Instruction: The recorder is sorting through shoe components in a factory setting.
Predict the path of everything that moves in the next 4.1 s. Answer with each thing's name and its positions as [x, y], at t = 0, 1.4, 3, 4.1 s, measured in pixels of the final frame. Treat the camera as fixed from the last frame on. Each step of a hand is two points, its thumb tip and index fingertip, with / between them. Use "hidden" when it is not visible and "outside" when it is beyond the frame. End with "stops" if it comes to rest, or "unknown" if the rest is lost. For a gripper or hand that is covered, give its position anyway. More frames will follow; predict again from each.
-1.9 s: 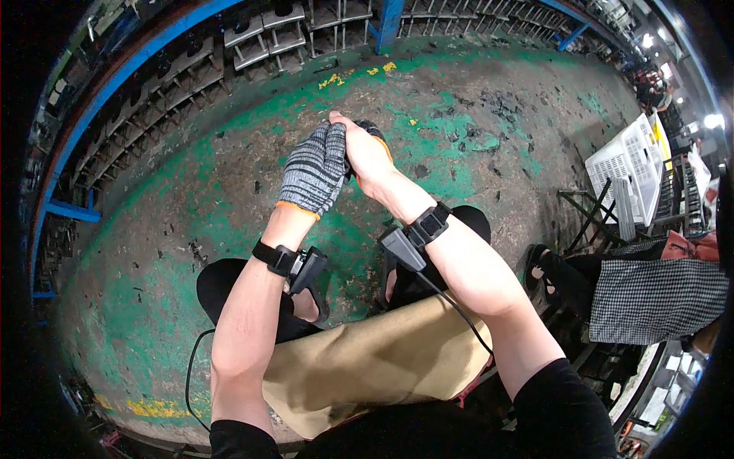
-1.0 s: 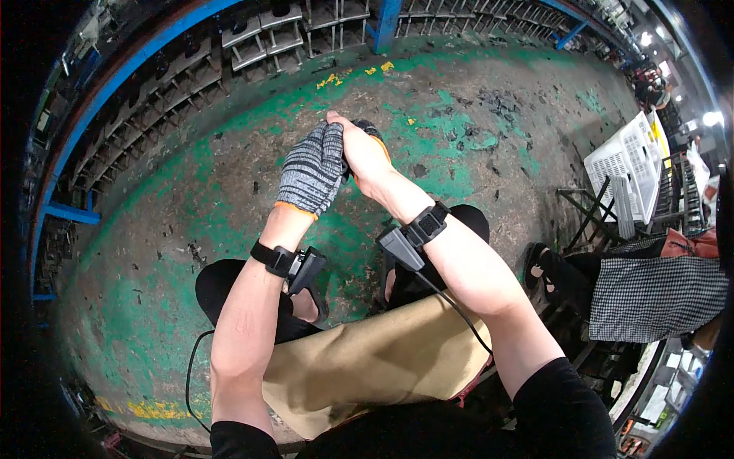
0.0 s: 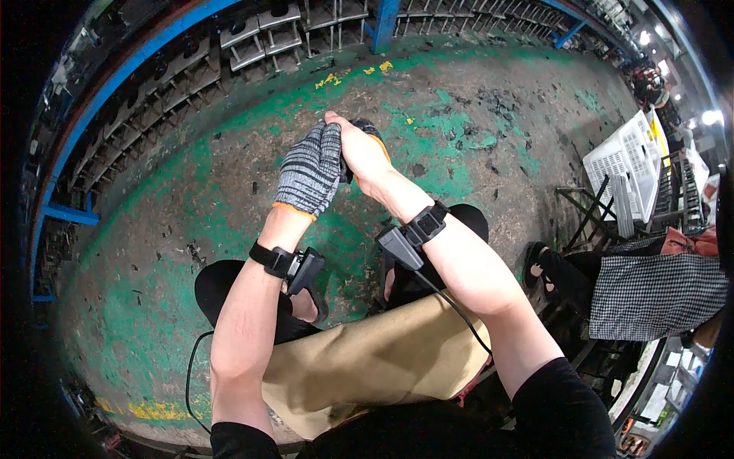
left hand: [330, 148]/[331, 132] [336, 134]/[331, 134] [345, 143]/[341, 137] [349, 167]/[345, 164]
right hand: [331, 115]/[317, 127] [327, 119]/[313, 130] [356, 111]/[355, 128] [349, 131]/[365, 138]

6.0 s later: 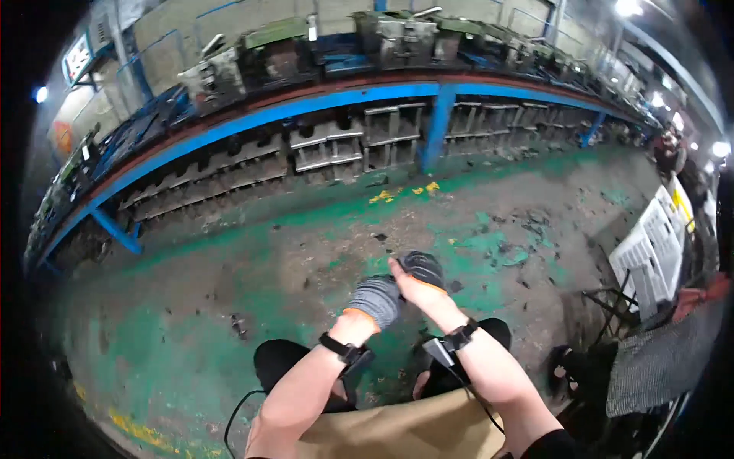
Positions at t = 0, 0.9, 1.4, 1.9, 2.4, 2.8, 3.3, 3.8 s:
left hand: [398, 298]/[393, 297] [388, 292]/[385, 282] [398, 310]/[388, 300] [389, 299]/[387, 296] [433, 312]/[432, 294] [434, 310]/[437, 290] [441, 308]/[439, 291] [438, 305]/[433, 291]
right hand: [391, 262]/[402, 269] [400, 271]/[403, 272] [410, 291]/[406, 284] [424, 301]/[423, 293] [449, 302]/[448, 296] [459, 303]/[458, 296] [467, 298]/[465, 292] [471, 296]/[470, 291]

